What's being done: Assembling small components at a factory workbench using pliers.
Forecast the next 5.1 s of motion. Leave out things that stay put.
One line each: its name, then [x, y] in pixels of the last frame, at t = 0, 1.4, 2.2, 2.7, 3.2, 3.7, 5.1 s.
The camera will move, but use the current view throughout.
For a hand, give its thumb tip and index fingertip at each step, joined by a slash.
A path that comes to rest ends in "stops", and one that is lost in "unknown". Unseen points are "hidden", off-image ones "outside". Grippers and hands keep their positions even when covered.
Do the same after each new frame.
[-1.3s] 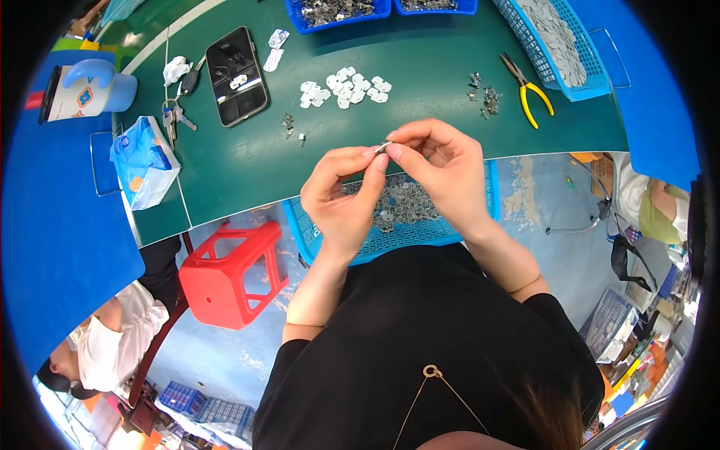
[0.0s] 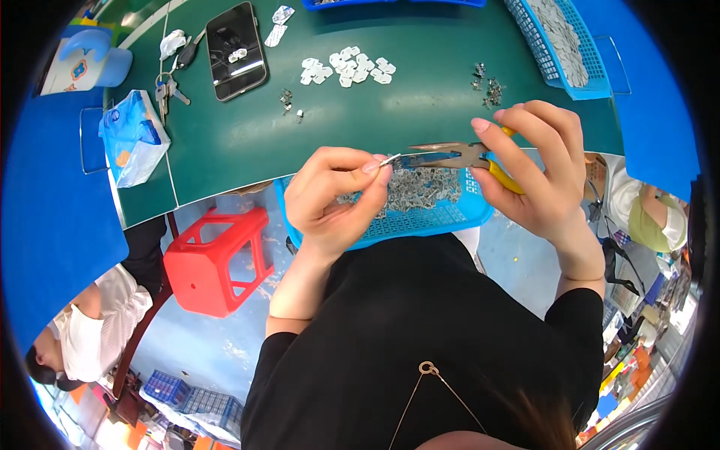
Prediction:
yellow-handled needle-nose pliers: [481, 156] [479, 181] [465, 178] [458, 178] [452, 171] [459, 141] [426, 56]
small white plate with metal clips: [388, 161] [392, 184] [386, 176] [386, 175] [388, 171] [394, 167] [384, 203]
left hand: [386, 168]/[371, 175] [388, 199]/[370, 188] [389, 192]/[369, 182] [388, 187]/[371, 180] [386, 180]/[375, 175] [379, 158]/[378, 155] [309, 83]/[306, 72]
right hand: [491, 163]/[487, 127] [489, 189]/[484, 154] [480, 181]/[471, 142] [476, 180]/[471, 143] [472, 173]/[472, 142] [479, 152]/[471, 118] [422, 70]/[434, 45]

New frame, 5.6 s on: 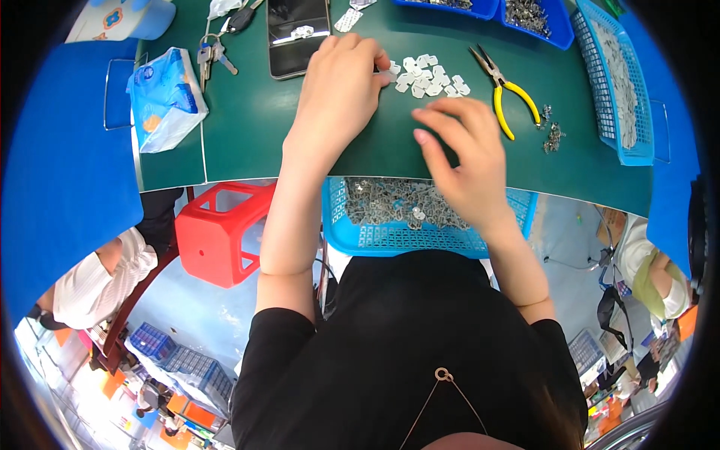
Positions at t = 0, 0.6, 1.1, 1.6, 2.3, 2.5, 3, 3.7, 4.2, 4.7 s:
small white octagonal plate: [387, 77] [315, 114] [390, 144] [459, 171] [465, 177] [467, 179] [476, 186] [476, 175] [476, 168] [479, 157]
small silver metal clip: hidden [357, 122] [423, 154] [469, 185] [477, 191] [479, 193] [484, 196] [488, 181] [487, 172] [488, 163]
left hand: [381, 74]/[376, 64] [312, 121]/[309, 106] [379, 155]/[377, 130] [447, 182]/[453, 152] [462, 189]/[467, 159] [457, 182]/[461, 160] [462, 192]/[467, 167] [465, 179]/[468, 157] [465, 172]/[467, 150] [471, 168]/[468, 140]
right hand: [428, 133]/[425, 114] [366, 125]/[366, 112] [427, 156]/[423, 140] [464, 181]/[472, 165] [479, 191]/[480, 180] [494, 214]/[498, 193] [610, 441]/[579, 442] [633, 402]/[602, 391] [560, 141]/[563, 129] [567, 142]/[566, 136]

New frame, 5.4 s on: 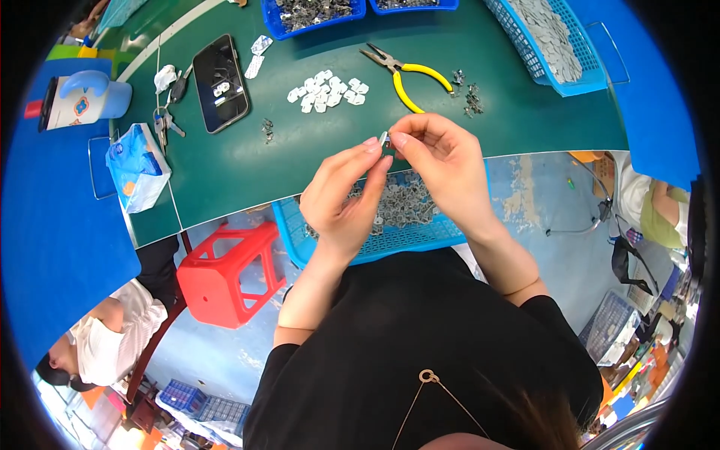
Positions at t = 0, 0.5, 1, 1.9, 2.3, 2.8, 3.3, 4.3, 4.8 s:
yellow-handled needle-nose pliers: [402, 71] [402, 71] [402, 71] [405, 61] [414, 111] [402, 181] [387, 196] [385, 207] [360, 218]
small white octagonal plate: [384, 139] [374, 144] [368, 152] [338, 173] [339, 175] [345, 181] [356, 187] stops
small dark metal clip: [389, 144] [375, 147] [368, 156] hidden hidden hidden hidden hidden hidden
left hand: [383, 160]/[376, 146] [375, 160]/[360, 147] [364, 163]/[350, 149] [334, 184]/[321, 176] [334, 187]/[322, 182] [342, 192]/[330, 186] [345, 194]/[340, 191] [353, 202]/[339, 190] [348, 198]/[343, 190]
right hand: [398, 138]/[391, 132] [389, 149]/[382, 135] [381, 160]/[377, 146] [408, 75]/[413, 51] [429, 121]/[412, 108] [439, 177]/[411, 151] [436, 177]/[422, 159] [445, 184]/[415, 159] [439, 182]/[418, 158]

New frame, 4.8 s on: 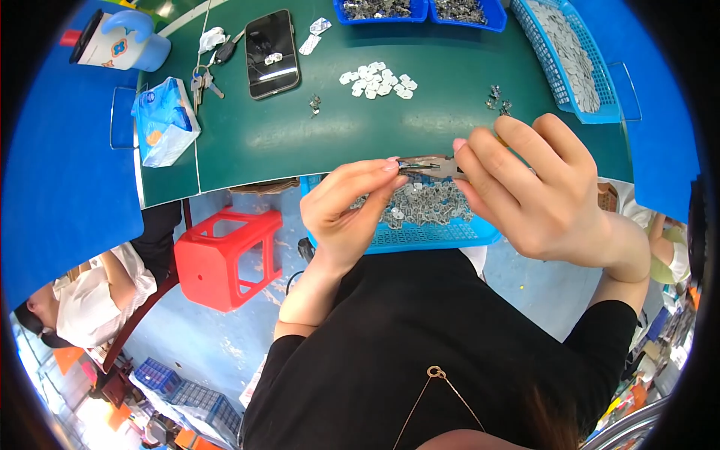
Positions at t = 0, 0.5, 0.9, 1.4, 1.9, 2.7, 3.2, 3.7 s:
yellow-handled needle-nose pliers: [456, 168] [457, 173] [477, 184] [484, 210] [533, 114] [540, 103] [531, 92] [538, 102]
small white octagonal plate: [402, 166] [402, 172] [412, 180] [426, 189] hidden hidden hidden hidden
left hand: [394, 178]/[395, 167] [395, 181]/[393, 169] [403, 190]/[401, 180] [416, 205]/[415, 198] [409, 208]/[408, 193] [562, 412]/[582, 392] outside/[534, 434] outside
right hand: [486, 171]/[478, 143] [488, 181]/[484, 156] [499, 188]/[498, 161] [508, 212]/[514, 192] [533, 130]/[540, 113] [540, 105]/[541, 104] [526, 97]/[537, 94] [628, 368]/[638, 358]

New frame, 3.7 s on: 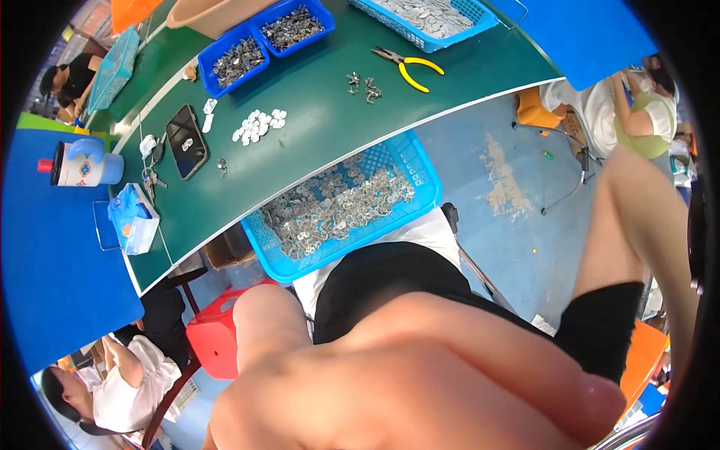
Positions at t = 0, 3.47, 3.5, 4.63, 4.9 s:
small white octagonal plate: hidden [287, 135] [288, 139] [252, 204] [251, 193]
small silver metal clip: hidden hidden hidden [247, 163] [264, 161]
left hand: [150, 441]/[153, 397] [276, 172]/[241, 151] [273, 174]/[238, 154] [243, 207]/[243, 201] [243, 198]/[241, 190]
right hand: [662, 244]/[666, 224] [303, 157]/[293, 131] [306, 162]/[296, 134] [258, 162]/[248, 156] [271, 160]/[268, 154]

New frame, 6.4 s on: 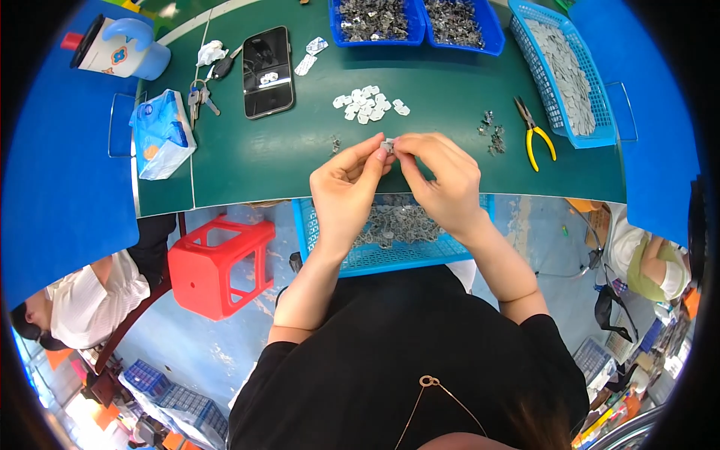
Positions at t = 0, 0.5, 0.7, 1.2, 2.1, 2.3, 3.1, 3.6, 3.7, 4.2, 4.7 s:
yellow-handled needle-nose pliers: [531, 128] [531, 128] [531, 128] [531, 128] [531, 128] [531, 128] [531, 128] [531, 128] [531, 128] [539, 154] [480, 186]
small white octagonal plate: [388, 145] [395, 149] [395, 147] [397, 151] [400, 158] [401, 158] [418, 158] [398, 158] [394, 158] [404, 168] [408, 182]
left hand: [383, 152]/[382, 135] [389, 153]/[390, 137] [388, 153]/[390, 137] [383, 155]/[378, 135] [388, 161]/[385, 146] [391, 162]/[387, 147] [413, 171]/[406, 156] [389, 164]/[382, 159] [387, 165]/[380, 161] [397, 176]/[385, 175] [399, 189]/[389, 188]
right hand: [403, 153]/[402, 147] [413, 152]/[412, 145] [410, 156]/[409, 149] [410, 168]/[400, 148] [479, 135]/[484, 130] [483, 130]/[484, 124] [434, 169]/[431, 158] [468, 156]/[472, 139] [510, 137]/[520, 122] [533, 161]/[536, 143] [483, 195]/[484, 162]

